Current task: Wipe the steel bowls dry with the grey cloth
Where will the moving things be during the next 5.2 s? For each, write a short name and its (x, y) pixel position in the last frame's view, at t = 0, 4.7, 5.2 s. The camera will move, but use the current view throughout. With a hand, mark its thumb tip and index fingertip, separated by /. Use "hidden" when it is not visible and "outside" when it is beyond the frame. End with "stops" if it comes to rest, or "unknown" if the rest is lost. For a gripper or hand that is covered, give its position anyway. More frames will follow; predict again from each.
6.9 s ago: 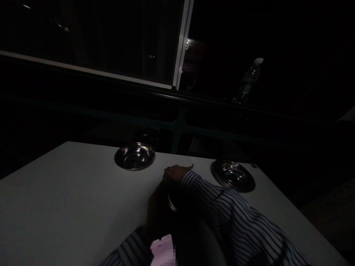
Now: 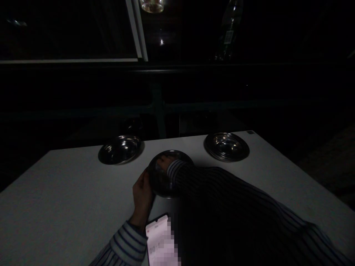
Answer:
steel bowl: (171, 173) (163, 172) (165, 171)
left hand: (149, 173)/(152, 167) (142, 172)/(147, 168) (141, 173)/(146, 168)

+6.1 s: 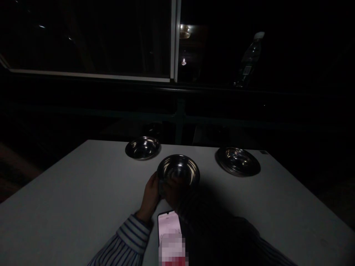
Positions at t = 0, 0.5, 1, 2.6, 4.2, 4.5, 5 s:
grey cloth: (168, 185) (165, 187) (166, 195) (176, 157) (177, 174) (196, 146) (215, 175)
left hand: (159, 176)/(160, 171) (157, 176)/(160, 172) (156, 174)/(156, 169) (158, 170)/(163, 169) (149, 165)/(163, 168) (151, 164)/(162, 170) (159, 171)/(162, 172)
right hand: (163, 190)/(162, 188) (162, 192)/(160, 189) (166, 200)/(164, 191) (178, 159)/(176, 157) (179, 181)/(173, 180) (201, 144)/(196, 141) (222, 172)/(219, 167)

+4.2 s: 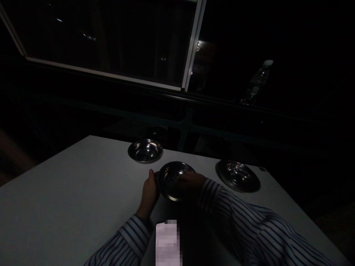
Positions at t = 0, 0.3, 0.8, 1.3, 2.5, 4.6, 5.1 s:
steel bowl: (176, 181) (177, 180) (176, 178) (177, 178) (191, 181) (193, 174) (193, 174)
stack of steel bowls: (239, 176) (239, 176) (239, 176) (239, 176) (239, 176) (236, 172) (238, 166)
grey cloth: (179, 181) (201, 155) (217, 188) (233, 216) hidden hidden hidden
left hand: (152, 169)/(164, 174) (154, 168)/(163, 176) (161, 176)/(163, 177) (163, 178)/(163, 173) (179, 173)/(179, 170) (228, 160)/(220, 163) (227, 149)/(220, 154)
right hand: (180, 189)/(173, 187) (206, 155)/(201, 151) (225, 185)/(221, 180) (246, 217)/(239, 215) (218, 186)/(219, 192) (253, 175)/(253, 181) (257, 168)/(257, 172)

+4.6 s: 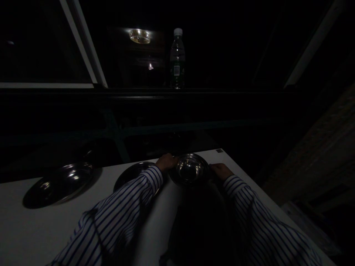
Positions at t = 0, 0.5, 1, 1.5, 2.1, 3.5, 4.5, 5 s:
stack of steel bowls: (190, 169) (186, 164) (145, 168) (140, 184) (142, 184) (189, 167) (189, 171) (189, 171)
left hand: (180, 158)/(174, 163) (172, 147)/(168, 155) (129, 151)/(130, 159) (122, 171)/(123, 181) (121, 177)/(123, 179) (174, 162)/(176, 167) outside outside
right hand: (208, 165)/(208, 172) (206, 159)/(205, 163) (171, 161)/(169, 166) (162, 172)/(163, 180) (163, 174)/(166, 181) (202, 160)/(202, 166) unknown

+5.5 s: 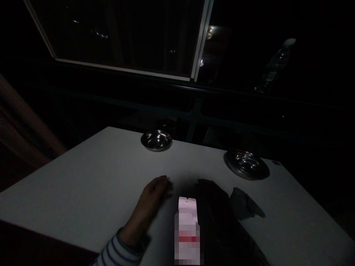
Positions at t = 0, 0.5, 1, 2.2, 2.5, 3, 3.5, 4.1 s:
steel bowl: (156, 140) (156, 140) (156, 140) (195, 163) (195, 163) (202, 165) stops
grey cloth: (245, 205) (245, 205) (245, 205) (245, 205) (238, 200) (224, 172) (217, 145) (214, 149)
left hand: (166, 181)/(167, 176) (138, 146)/(137, 148) (143, 143)/(145, 142) (180, 162)/(181, 158) (181, 162)/(182, 159) (196, 152)/(194, 151) (212, 152)/(211, 146) (201, 143)/(195, 137)
right hand: (195, 190)/(194, 183) (179, 140)/(179, 143) (170, 138)/(169, 142) (241, 183)/(237, 175) (245, 201)/(239, 190) (232, 162)/(224, 157) (213, 147)/(212, 140) (230, 144)/(225, 141)

